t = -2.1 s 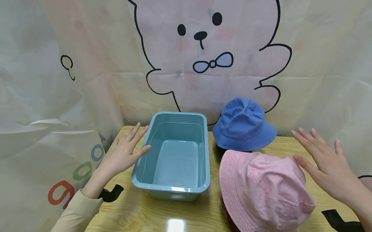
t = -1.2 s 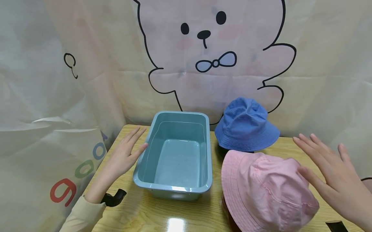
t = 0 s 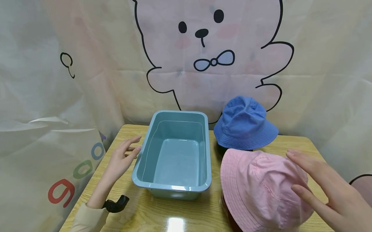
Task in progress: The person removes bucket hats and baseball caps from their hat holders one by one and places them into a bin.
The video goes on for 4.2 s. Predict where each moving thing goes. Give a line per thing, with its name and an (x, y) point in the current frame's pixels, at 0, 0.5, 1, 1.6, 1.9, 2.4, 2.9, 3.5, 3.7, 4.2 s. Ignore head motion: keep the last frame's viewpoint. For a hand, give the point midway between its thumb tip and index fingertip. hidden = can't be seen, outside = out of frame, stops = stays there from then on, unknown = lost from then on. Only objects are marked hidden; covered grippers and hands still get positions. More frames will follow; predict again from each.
left hand: (142, 143) (141, 144) (140, 147) (141, 153) stops
right hand: (295, 173) (296, 182) (298, 184) (297, 184) (297, 182) (295, 180) (294, 180) (295, 179) (295, 179) (301, 181)

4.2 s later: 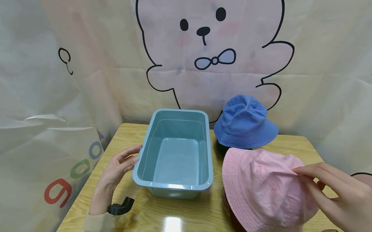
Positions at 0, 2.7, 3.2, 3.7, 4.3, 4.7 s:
pink bucket hat: (270, 188) hidden hidden (253, 167) (234, 158) (217, 152)

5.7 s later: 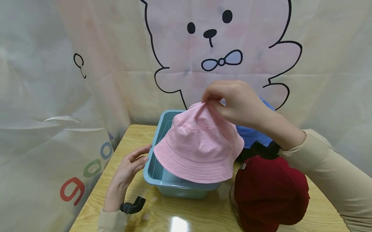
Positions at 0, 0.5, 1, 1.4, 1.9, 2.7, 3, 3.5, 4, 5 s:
pink bucket hat: (199, 144) (193, 144) (182, 144) (181, 143) (179, 143) (192, 150) (188, 150) (183, 147) (182, 149) (184, 160)
right hand: (211, 102) (198, 102) (188, 103) (184, 104) (186, 105) (193, 113) (185, 114) (179, 114) (181, 118) (189, 133)

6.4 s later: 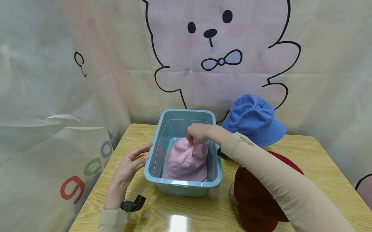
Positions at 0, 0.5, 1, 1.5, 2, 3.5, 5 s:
right hand: (197, 143) (197, 142) (201, 144) (206, 147) (216, 152) (265, 172) (295, 195)

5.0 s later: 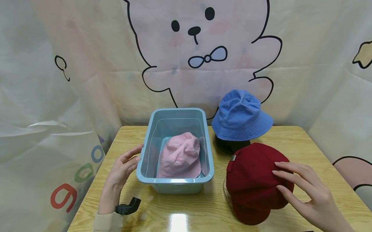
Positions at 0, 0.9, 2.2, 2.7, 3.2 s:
right hand: (280, 183) (283, 185) (287, 184) (290, 178) (288, 169)

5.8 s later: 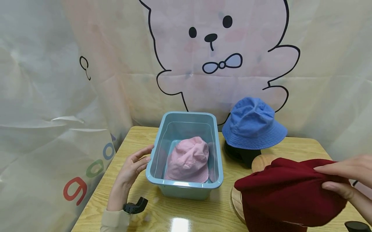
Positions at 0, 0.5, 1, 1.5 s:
dark red baseball cap: hidden hidden (258, 176) (231, 149)

